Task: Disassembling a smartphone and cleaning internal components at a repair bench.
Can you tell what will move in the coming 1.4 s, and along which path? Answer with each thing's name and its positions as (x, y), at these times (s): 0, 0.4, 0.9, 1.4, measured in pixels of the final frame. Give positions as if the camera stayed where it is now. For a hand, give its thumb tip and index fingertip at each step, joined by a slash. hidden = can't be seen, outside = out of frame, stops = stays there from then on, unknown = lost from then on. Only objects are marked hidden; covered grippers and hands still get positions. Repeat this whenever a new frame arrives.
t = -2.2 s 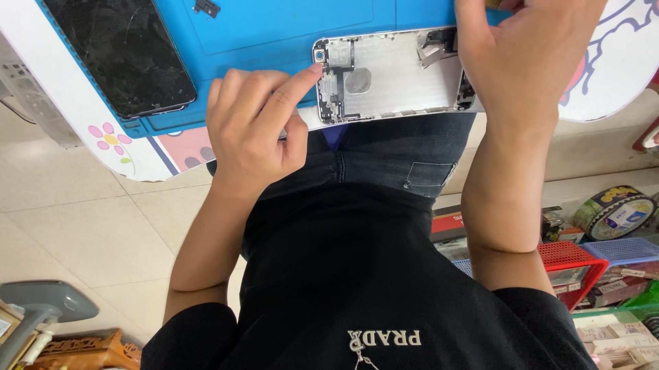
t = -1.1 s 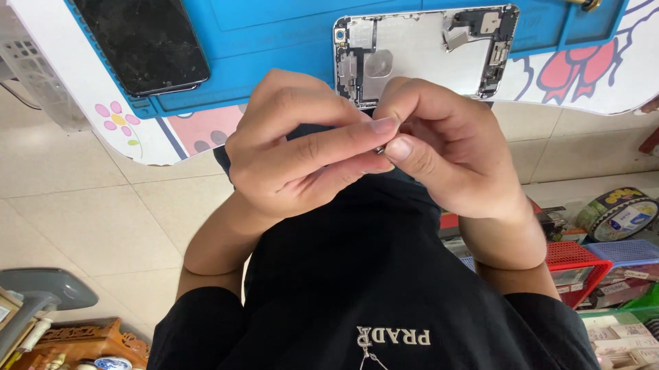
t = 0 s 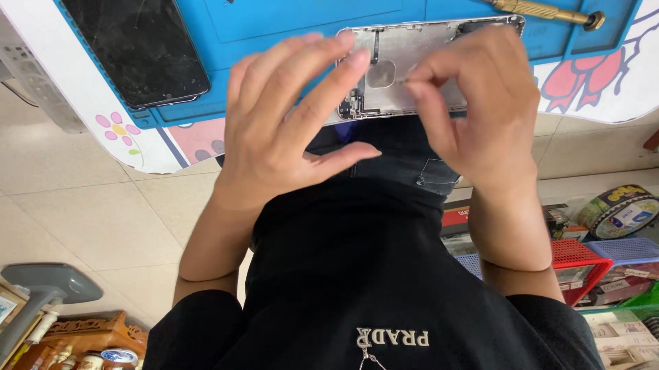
tiny metal phone part: (403, 80) (395, 26) (392, 28) hidden
left hand: (379, 154)/(362, 60) (390, 130)/(373, 42) (380, 83)/(363, 43) (353, 88)/(358, 33)
right hand: (414, 82)/(429, 82) (431, 49)/(429, 42) (426, 50)/(424, 43) (411, 54)/(406, 44)

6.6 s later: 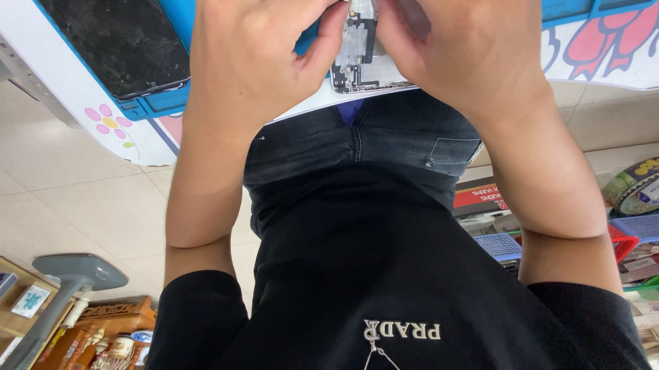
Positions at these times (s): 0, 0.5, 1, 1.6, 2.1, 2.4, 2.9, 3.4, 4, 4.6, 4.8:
silver phone rear housing: (412, 43) (409, 45) (406, 36) (419, 31) stops
right hand: (411, 12)/outside (408, 13)/outside (398, 7)/outside (379, 43)/(362, 18) (340, 28)/(343, 19) (343, 37)/(349, 26) (332, 56)/(333, 39) (320, 44)/(314, 31) (324, 69)/(309, 52) (329, 82)/(322, 56) (330, 82)/(321, 56)

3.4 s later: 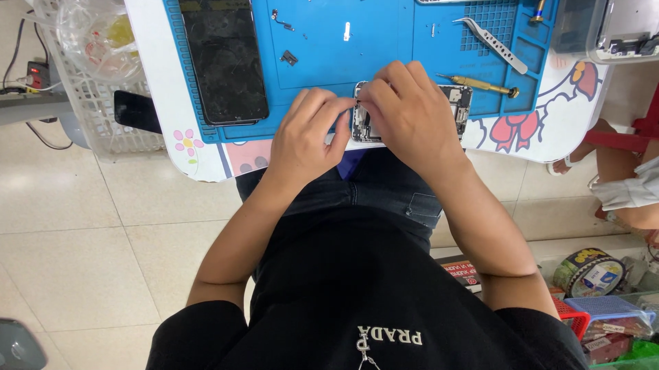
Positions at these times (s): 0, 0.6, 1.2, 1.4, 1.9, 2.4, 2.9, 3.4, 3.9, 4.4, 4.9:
right hand: (365, 102)/(366, 94) (363, 117)/(359, 104) (364, 125)/(364, 109) (365, 125)/(364, 108) (364, 129)/(364, 104) (373, 125)/(363, 96) (374, 122)/(363, 100) (365, 126)/(358, 93) (372, 112)/(361, 97) (365, 104)/(365, 98) (363, 104)/(366, 97)

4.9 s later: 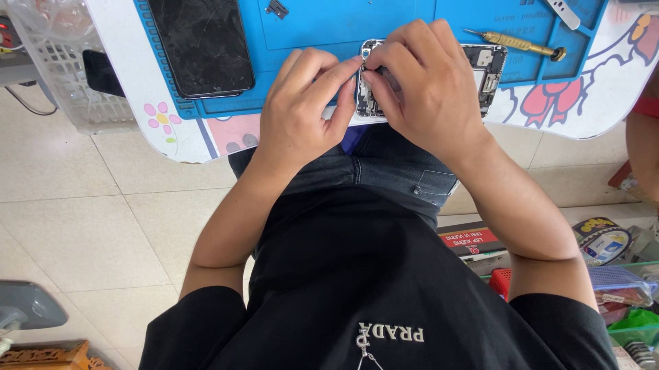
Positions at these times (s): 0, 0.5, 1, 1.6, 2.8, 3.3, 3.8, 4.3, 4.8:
right hand: (375, 74)/(379, 66) (377, 97)/(369, 70) (355, 126)/(374, 66) (366, 118)/(375, 65) (367, 116)/(361, 67) (367, 113)/(367, 64) (366, 115)/(366, 65) stops

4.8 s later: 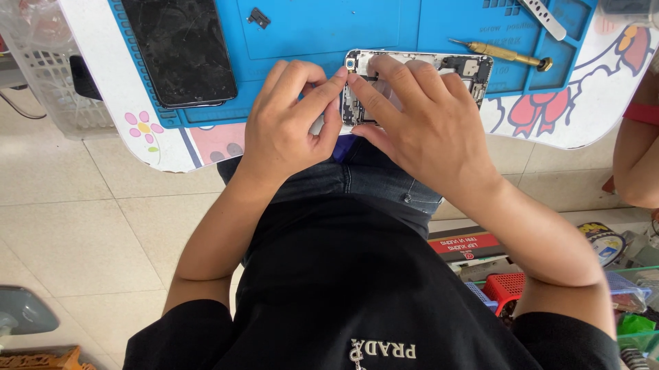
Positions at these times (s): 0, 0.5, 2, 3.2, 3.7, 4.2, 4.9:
silver phone rear housing: (415, 90) (413, 91) (401, 87) (405, 164) stops
left hand: (333, 97)/(347, 71) (331, 99)/(343, 74) (339, 67)/(365, 63) (364, 136)/(381, 126) (359, 138)/(372, 136) (360, 145)/(374, 138) (360, 139)/(376, 138)
right hand: (359, 131)/(352, 75) (355, 136)/(355, 79) (422, 88)/(438, 15) (412, 105)/(387, 95) (416, 113)/(392, 106) (410, 118)/(389, 113) (409, 110)/(390, 106)

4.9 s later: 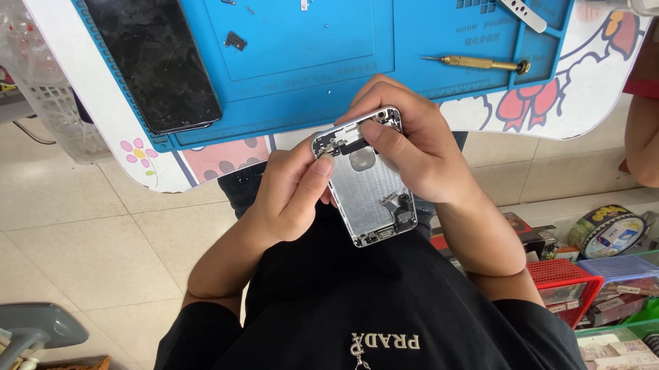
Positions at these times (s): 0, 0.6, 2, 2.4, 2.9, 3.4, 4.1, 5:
silver phone rear housing: (369, 180) (367, 182) (378, 164) (389, 188) (387, 185) (390, 184) (390, 178) (388, 167)
left hand: (327, 160)/(345, 156) (326, 164)/(346, 156) (337, 170)/(344, 126) (343, 157)/(363, 110) (335, 154)/(357, 110) (339, 158)/(357, 113) (351, 140)/(355, 123) (345, 136)/(338, 130)
right hand: (369, 130)/(350, 128) (368, 134)/(348, 131) (401, 132)/(377, 113) (390, 148)/(360, 136) (377, 156)/(354, 136) (376, 155)/(359, 143) (372, 147)/(363, 139) (359, 138)/(373, 149)

